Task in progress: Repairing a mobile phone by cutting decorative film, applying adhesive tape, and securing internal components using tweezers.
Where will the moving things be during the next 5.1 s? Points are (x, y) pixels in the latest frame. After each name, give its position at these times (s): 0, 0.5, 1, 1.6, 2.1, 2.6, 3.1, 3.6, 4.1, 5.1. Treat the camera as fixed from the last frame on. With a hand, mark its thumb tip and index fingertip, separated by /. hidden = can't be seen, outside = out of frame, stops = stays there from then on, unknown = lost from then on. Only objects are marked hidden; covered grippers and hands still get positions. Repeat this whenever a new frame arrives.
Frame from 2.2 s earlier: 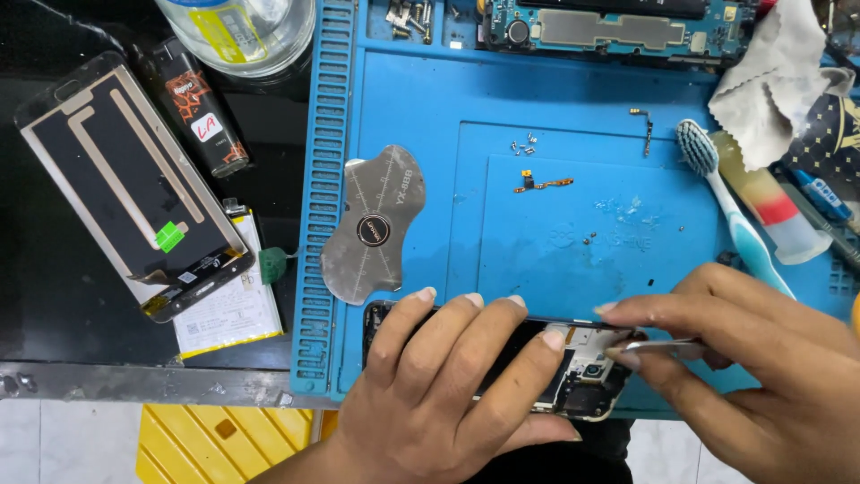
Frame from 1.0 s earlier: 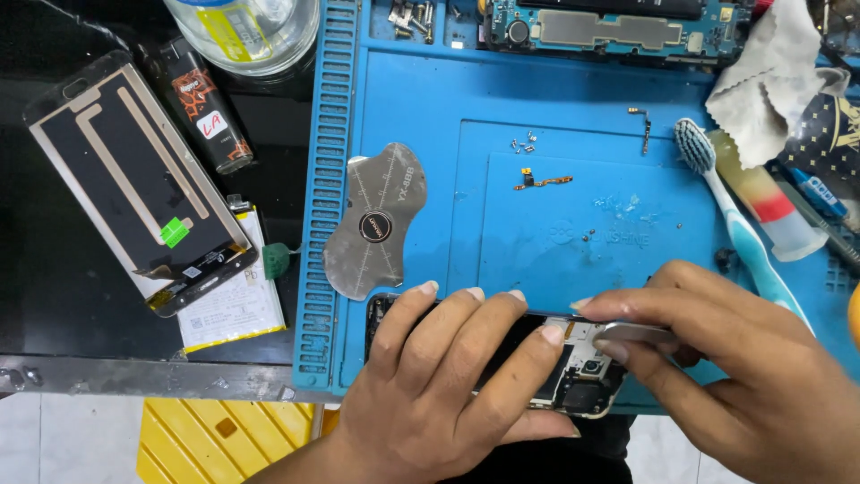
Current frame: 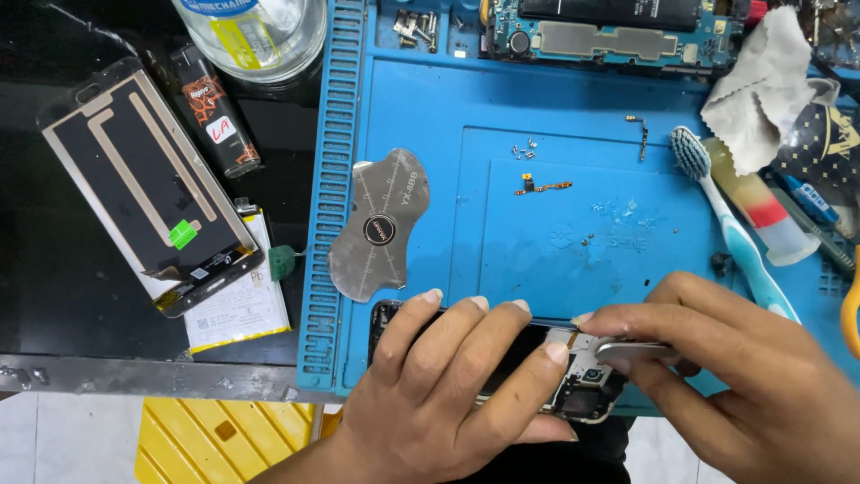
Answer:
metal tweezers: (636, 351) (637, 353) (639, 359) (633, 354) (630, 353) (627, 349) (839, 324) (814, 291) (808, 259) (850, 449)
left hand: (569, 444)/(554, 352) (567, 445)/(554, 358) (562, 449)/(556, 369) (568, 453)/(552, 360) (569, 453)/(553, 359) (573, 455)/(553, 360) (584, 452)/(549, 340) (591, 443)/(540, 318) (592, 444)/(539, 316) (590, 436)/(537, 303)
right hand: (623, 359)/(592, 311) (624, 361)/(592, 318) (629, 363)/(592, 321) (623, 360)/(589, 311) (625, 362)/(588, 307) (622, 365)/(585, 312) outside/(809, 268) (747, 292)/(783, 263) (715, 274)/(763, 240) (792, 447)/(859, 445)

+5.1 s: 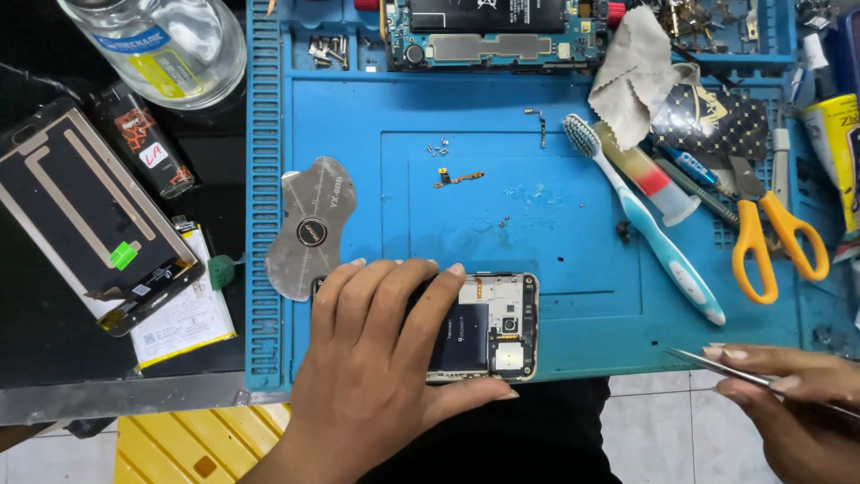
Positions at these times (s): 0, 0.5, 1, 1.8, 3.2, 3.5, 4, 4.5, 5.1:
metal tweezers: (766, 383) (761, 383) (759, 381) (663, 339) (679, 361) (673, 367) (656, 374) stops
left hand: (518, 391)/(453, 273) (517, 392)/(452, 275) (514, 392)/(453, 278) (506, 402)/(463, 305) (492, 395)/(470, 313) (492, 396)/(472, 319) (483, 395)/(463, 344) (490, 332)/(489, 333) (510, 366)/(515, 320)
right hand: (721, 391)/(771, 378) (708, 387)/(758, 367) (707, 362)/(721, 353) (620, 327)/(646, 324) (641, 354)/(595, 309) (663, 359)/(595, 315) (659, 390)/(598, 343) (656, 364)/(588, 312) (656, 378)/(591, 332)

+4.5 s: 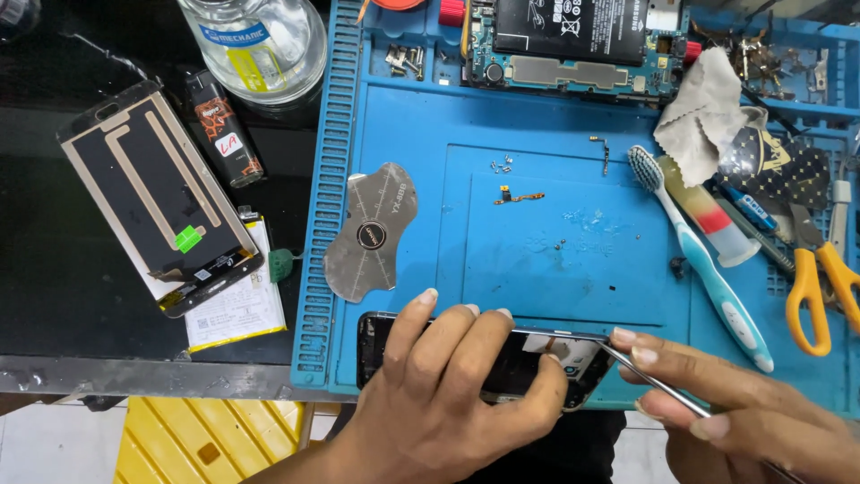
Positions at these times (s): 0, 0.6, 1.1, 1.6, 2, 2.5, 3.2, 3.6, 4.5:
metal tweezers: (705, 415) (702, 416) (721, 407) (722, 388) (727, 393) (720, 405) (707, 417) (711, 407) (726, 403)
left hand: (551, 362)/(553, 364) (569, 398)/(580, 353) (575, 418)/(577, 340) (573, 419)/(571, 337) (577, 416)/(575, 338) (577, 422)/(575, 342) (578, 424)/(564, 345) (580, 419)/(559, 336) (574, 419)/(578, 335)
right hand: (696, 408)/(624, 346) (696, 423)/(629, 368) (677, 394)/(620, 337) (706, 409)/(645, 353) (676, 376)/(618, 329) (668, 388)/(613, 338) (703, 472)/(674, 426) (707, 452)/(657, 404) (662, 401)/(625, 369)

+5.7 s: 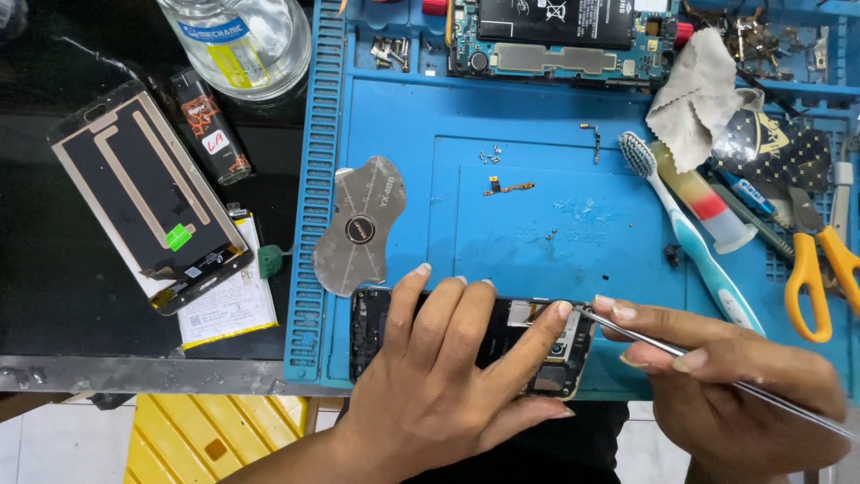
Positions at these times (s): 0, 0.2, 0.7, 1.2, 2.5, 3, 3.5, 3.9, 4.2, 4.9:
metal tweezers: (720, 375) (720, 376) (719, 379) (713, 375) (722, 366) (648, 343) (637, 336) (639, 338) (658, 346) (711, 368)
left hand: (567, 411)/(562, 310) (568, 412)/(561, 309) (572, 411)/(555, 310) (572, 412)/(557, 309) (570, 412)/(556, 311) (570, 420)/(539, 332) (567, 427)/(527, 346) (563, 431)/(528, 351) (566, 428)/(526, 349) (573, 426)/(518, 338)
right hand: (644, 359)/(681, 357) (641, 354)/(675, 352) (626, 352)/(666, 351) (631, 364)/(672, 352) (682, 387)/(674, 356) (616, 324)/(584, 296) (606, 315)/(584, 307) (611, 318)/(586, 307) (632, 307)/(623, 289) (649, 350)/(693, 354)

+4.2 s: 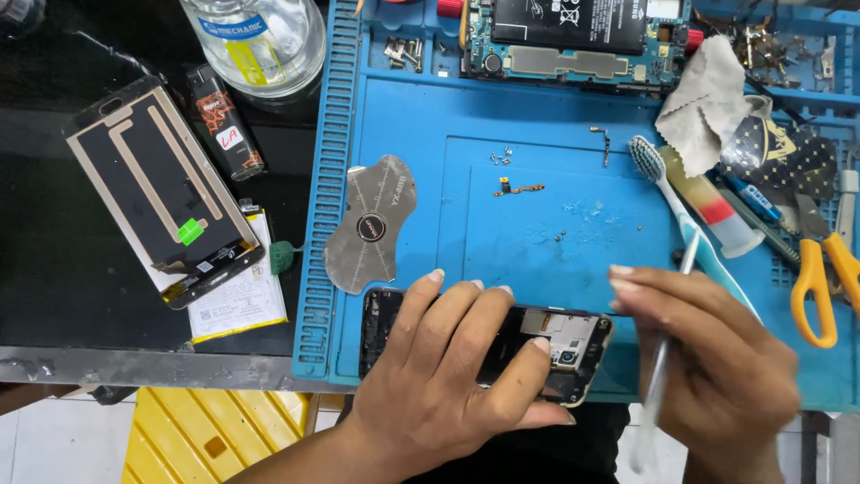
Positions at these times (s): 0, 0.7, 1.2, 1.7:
opened smartphone with exposed camera and silver frame: (485, 344) (481, 343) (481, 344) (479, 323)
metal tweezers: (664, 350) (717, 373) (710, 380) (770, 332)
left hand: (573, 430)/(534, 350) (578, 428)/(526, 340) (578, 427)/(526, 341) (564, 387)/(536, 270)
right hand: (639, 310)/(630, 292) (655, 354)/(699, 359) (646, 366)/(677, 366) (697, 311)/(742, 306)

